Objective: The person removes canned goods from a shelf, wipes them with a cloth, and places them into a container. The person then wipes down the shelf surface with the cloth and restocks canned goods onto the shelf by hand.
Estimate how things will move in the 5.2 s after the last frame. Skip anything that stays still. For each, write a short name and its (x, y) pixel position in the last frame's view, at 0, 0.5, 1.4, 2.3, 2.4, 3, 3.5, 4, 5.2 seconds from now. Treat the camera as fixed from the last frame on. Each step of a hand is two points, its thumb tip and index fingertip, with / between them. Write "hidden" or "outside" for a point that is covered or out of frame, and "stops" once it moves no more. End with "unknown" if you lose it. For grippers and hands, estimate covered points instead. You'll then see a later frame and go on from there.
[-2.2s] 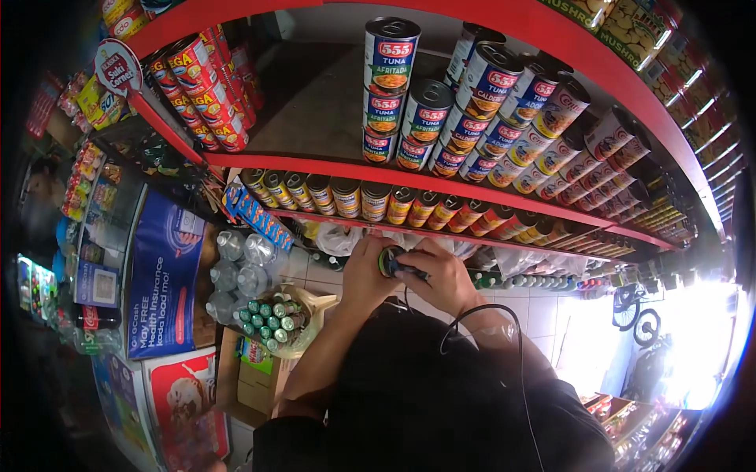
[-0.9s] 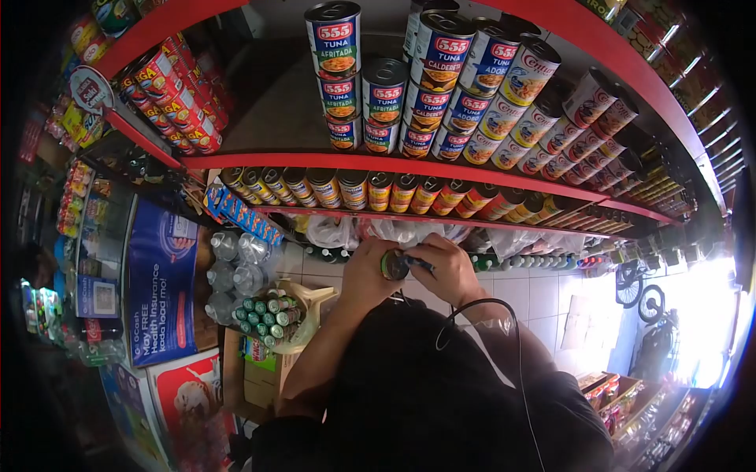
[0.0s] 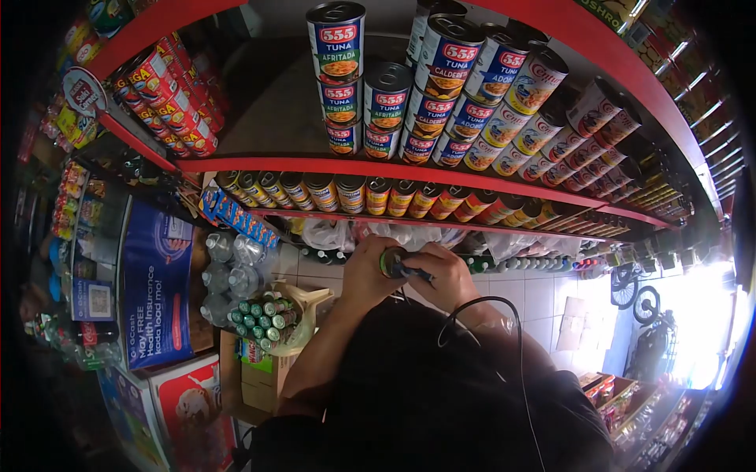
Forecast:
green sardine can: (392, 262) (392, 270) (390, 255) (387, 265) (388, 260) (351, 241) (356, 249) (276, 279) hidden
grey and blue cloth: (415, 273) (411, 281) (423, 256) (401, 271) (408, 254) (435, 262) (391, 251) (411, 275) hidden
left hand: (404, 273)/(396, 247) (407, 282)/(400, 257) (400, 262)/(388, 240) (399, 272)/(392, 249) (396, 265)/(385, 242) (365, 236)/(362, 228) (342, 238)/(359, 231) (265, 265)/(266, 271) (269, 295)/(260, 286)
right hand: (411, 276)/(408, 263) (408, 285)/(404, 273) (413, 261)/(412, 247) (400, 276)/(397, 264) (403, 260)/(402, 248) (424, 253)/(430, 244) (387, 246)/(391, 235) (402, 277)/(409, 274) (449, 327)/(452, 326)

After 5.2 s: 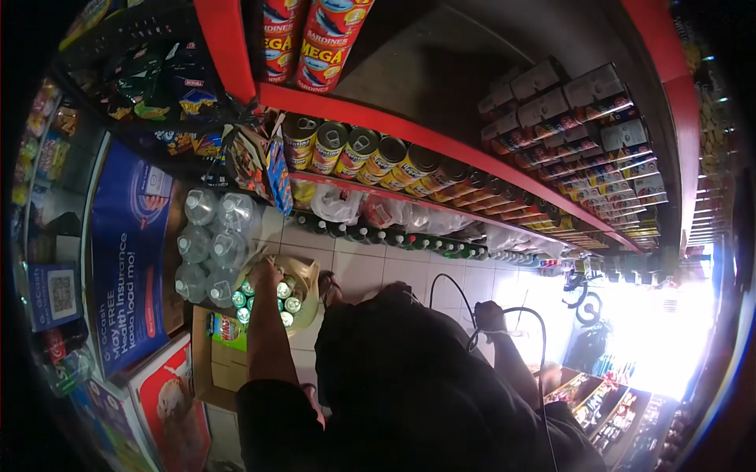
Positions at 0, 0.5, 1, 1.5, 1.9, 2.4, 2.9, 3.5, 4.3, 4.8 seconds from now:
grey and blue cloth: hidden hidden hidden hidden (406, 265) (307, 288) (292, 287) (293, 284) stops
left hand: (282, 273)/(269, 262) (284, 272)/(273, 263) (285, 262)/(272, 254) (327, 244)/(324, 235) (387, 236)/(392, 235) (284, 269)/(295, 266) (264, 275)/(275, 268) (266, 272)/(279, 264) stops
right hand: (477, 312)/(478, 311) (480, 317)/(483, 318) (478, 304)/(478, 310) (464, 264)/(461, 264) (405, 256)/(392, 245) (421, 118)/(407, 94) (360, 23)/outside (359, 21)/(360, 8) outside outside

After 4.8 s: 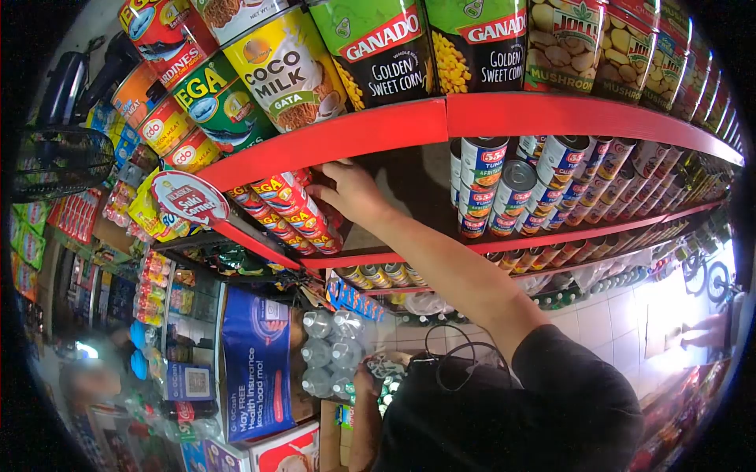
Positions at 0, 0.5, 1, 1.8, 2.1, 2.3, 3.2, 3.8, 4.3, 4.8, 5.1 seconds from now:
grey and blue cloth: (383, 367) (384, 367) (390, 363) (387, 365) (390, 362) (393, 359) (474, 299) (459, 301) (417, 254) (409, 211) (400, 195)
left hand: (360, 360)/(371, 354) (364, 357)/(372, 351) (368, 355)/(376, 349) (369, 355)/(377, 352) (371, 353)/(380, 349) (377, 350)/(382, 348) (449, 300)/(467, 287) (448, 325)/(441, 310) (376, 258)/(393, 234) (443, 235)/(428, 237) (434, 197)/(429, 186)
right hand: (310, 193)/(314, 169) (314, 191)/(315, 166) (341, 202)/(342, 190) (333, 189)/(322, 174) (337, 182)/(333, 165) (341, 179)/(338, 154) (497, 290)/(492, 284) (528, 275)/(517, 275) (567, 282)/(557, 286) (569, 302)/(563, 298) (563, 303)/(558, 301)

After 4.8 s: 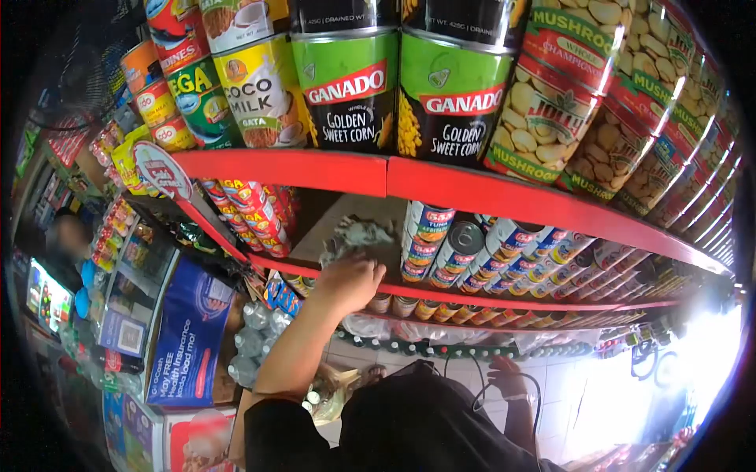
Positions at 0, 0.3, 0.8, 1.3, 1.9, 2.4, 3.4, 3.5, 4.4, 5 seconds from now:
grey and blue cloth: (358, 240) (357, 221) hidden hidden (383, 206) (344, 237) (352, 216) hidden hidden (381, 214)
left hand: (383, 272)/(370, 268) (388, 232)/(388, 220) (373, 171)/(377, 163) (377, 161)/(377, 155) (400, 224)/(409, 214) (349, 263)/(342, 263) (358, 226)/(357, 215) (362, 202)/(364, 192) (387, 156)/(384, 147) (408, 238)/(413, 231)
right hand: (499, 363)/(494, 357) (493, 362)/(488, 358) (489, 367)/(485, 364) (484, 377)/(480, 376) (475, 363)/(468, 365) (476, 362)/(467, 366) (472, 371)/(465, 372) (470, 371)/(463, 372) (467, 389)/(460, 389) (464, 371)/(458, 372)

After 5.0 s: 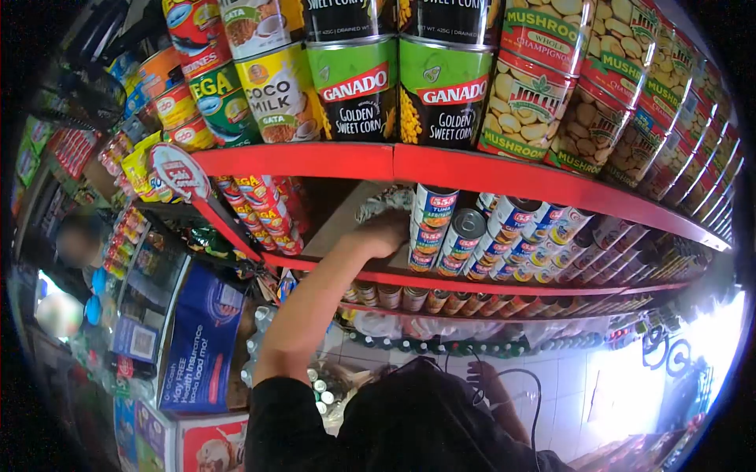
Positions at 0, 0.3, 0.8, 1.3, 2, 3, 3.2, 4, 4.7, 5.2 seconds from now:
grey and blue cloth: (387, 209) (370, 232) (383, 210) (366, 232) (336, 270) (335, 419) (350, 410) (349, 408) (362, 407) (355, 364)
left hand: (415, 230)/(420, 224) (379, 263)/(377, 263) (411, 231)/(412, 228) (377, 192)/(380, 182) (323, 317)/(326, 290) (332, 426)/(336, 423) (345, 409)/(345, 406) (346, 416)/(351, 415) (358, 409)/(357, 411) (348, 371)/(342, 368)
right hand: (476, 363)/(470, 364) (477, 364)/(467, 366) (478, 376)/(472, 379) (477, 391)/(468, 392) (522, 401)/(518, 398) (501, 416)/(499, 413) (494, 417)/(495, 413) (489, 418)/(491, 413) (484, 412)/(490, 409) (485, 421)/(485, 415)

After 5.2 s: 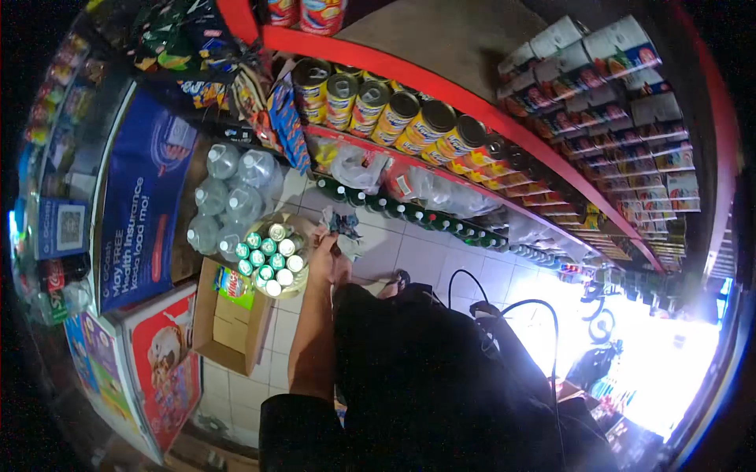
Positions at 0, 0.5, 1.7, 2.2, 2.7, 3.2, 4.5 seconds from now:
grey and blue cloth: (340, 223) (366, 158) (375, 229) (364, 226) (355, 224) (355, 224) hidden
green sardine cans: hidden hidden hidden hidden hidden (257, 238) (383, 219)
left hand: (334, 233)/(326, 228) (362, 186)/(362, 164) (368, 227)/(374, 220) (362, 260)/(365, 245) (282, 257)/(262, 253) (265, 234)/(242, 239) (371, 240)/(358, 213)
right hand: (471, 316)/(470, 309) (459, 334)/(459, 328) (470, 332)/(471, 326) (472, 320)/(473, 315) (473, 303)/(471, 298) (469, 322)/(468, 312) (402, 239)/(390, 187)

